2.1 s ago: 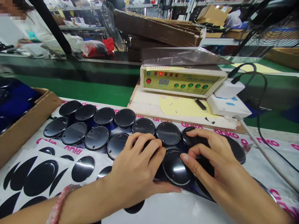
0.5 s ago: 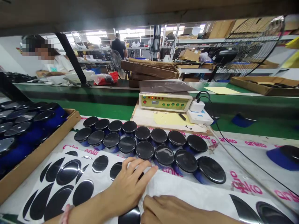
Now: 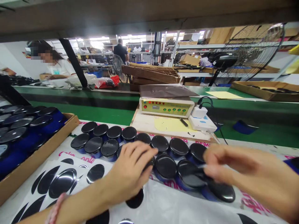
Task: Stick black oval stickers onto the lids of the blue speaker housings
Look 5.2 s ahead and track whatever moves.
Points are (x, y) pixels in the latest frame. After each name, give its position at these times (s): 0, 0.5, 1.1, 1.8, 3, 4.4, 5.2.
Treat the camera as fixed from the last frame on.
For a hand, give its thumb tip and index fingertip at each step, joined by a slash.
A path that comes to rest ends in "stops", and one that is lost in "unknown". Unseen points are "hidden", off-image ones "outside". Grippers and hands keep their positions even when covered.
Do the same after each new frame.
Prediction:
black oval sticker: hidden hidden hidden hidden hidden (154, 199) (146, 160)
white sticker backing sheet: (164, 205) (164, 205) (164, 205) (164, 205) (164, 205) (145, 204) (138, 196)
left hand: (147, 165)/(157, 152) (156, 152)/(158, 126) (156, 151)/(159, 126) (159, 152)/(168, 138) (173, 158)/(189, 146) (115, 194)/(110, 196) (146, 170)/(139, 150)

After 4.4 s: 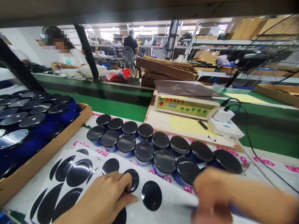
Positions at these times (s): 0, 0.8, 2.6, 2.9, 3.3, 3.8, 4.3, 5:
black oval sticker: (188, 210) (165, 160) stops
black oval sticker: (151, 195) hidden hidden hidden (159, 135) stops
white sticker backing sheet: (161, 205) (152, 201) stops
left hand: (132, 192)/(128, 194) (167, 172)/(157, 149) (145, 147)/(148, 143) (155, 155)/(155, 146) (153, 157)/(155, 147) (154, 156)/(156, 147) (154, 155)/(156, 147) (159, 156)/(161, 142)
right hand: (185, 208)/(188, 214) (170, 148)/(173, 156) outside unknown

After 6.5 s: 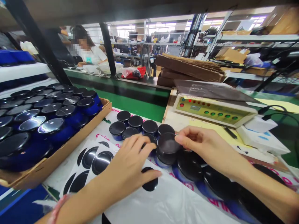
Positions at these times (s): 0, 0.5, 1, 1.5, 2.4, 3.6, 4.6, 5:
black oval sticker: (168, 148) (171, 150) (167, 153) stops
white sticker backing sheet: (164, 202) (164, 202) (164, 202) (164, 202) (153, 214) (154, 196) stops
left hand: (155, 170)/(153, 151) (167, 165)/(161, 144) (167, 164)/(161, 144) (168, 163)/(160, 144) (128, 180)/(124, 182) (152, 173)/(145, 173) (151, 170)/(145, 172) (150, 171)/(146, 173)
right hand: (175, 140)/(180, 148) (175, 143)/(180, 152) (174, 145)/(177, 154) (172, 147)/(178, 155) (160, 195)/(139, 187) (168, 122)/(173, 128) (169, 124)/(173, 129) (169, 125)/(174, 129)

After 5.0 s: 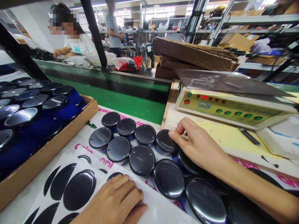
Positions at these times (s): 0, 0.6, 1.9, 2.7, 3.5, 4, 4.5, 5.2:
black oval sticker: outside outside (142, 144) (142, 160) stops
black oval sticker: (114, 177) (114, 177) (114, 177) (114, 177) (114, 177) (114, 177) (117, 191) hidden
white sticker backing sheet: (156, 210) (156, 210) (156, 210) (156, 210) (156, 210) (156, 210) (139, 217) (138, 203)
left hand: (144, 205)/(139, 206) outside/(64, 201) (136, 197)/(130, 148) (141, 176)/(136, 147) (142, 177)/(136, 146) (105, 208)/(110, 180) (114, 209)/(116, 204) unknown
right hand: (171, 132)/(178, 136) outside/(100, 220) (146, 131)/(152, 140) (146, 144)/(150, 152) (147, 145)/(151, 151) (130, 171)/(138, 161) outside unknown

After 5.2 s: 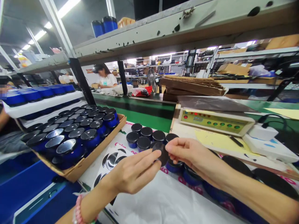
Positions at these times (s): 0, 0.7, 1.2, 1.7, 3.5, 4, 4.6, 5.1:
black oval sticker: (160, 154) (159, 132) (158, 134) (159, 135) hidden hidden (159, 135) (159, 135)
white sticker backing sheet: (166, 202) (166, 202) (166, 202) (166, 202) outside hidden hidden hidden
left hand: (151, 170)/(160, 166) (152, 141)/(155, 139) stops
right hand: (164, 147)/(167, 152) (159, 124)/(164, 131) (161, 128)/(166, 133) (162, 129)/(165, 133) unknown

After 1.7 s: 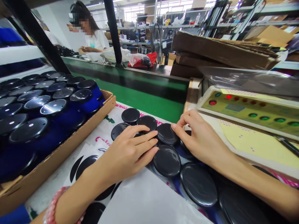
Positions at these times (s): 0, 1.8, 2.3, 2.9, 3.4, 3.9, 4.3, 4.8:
white sticker backing sheet: (147, 202) outside hidden hidden hidden hidden hidden hidden

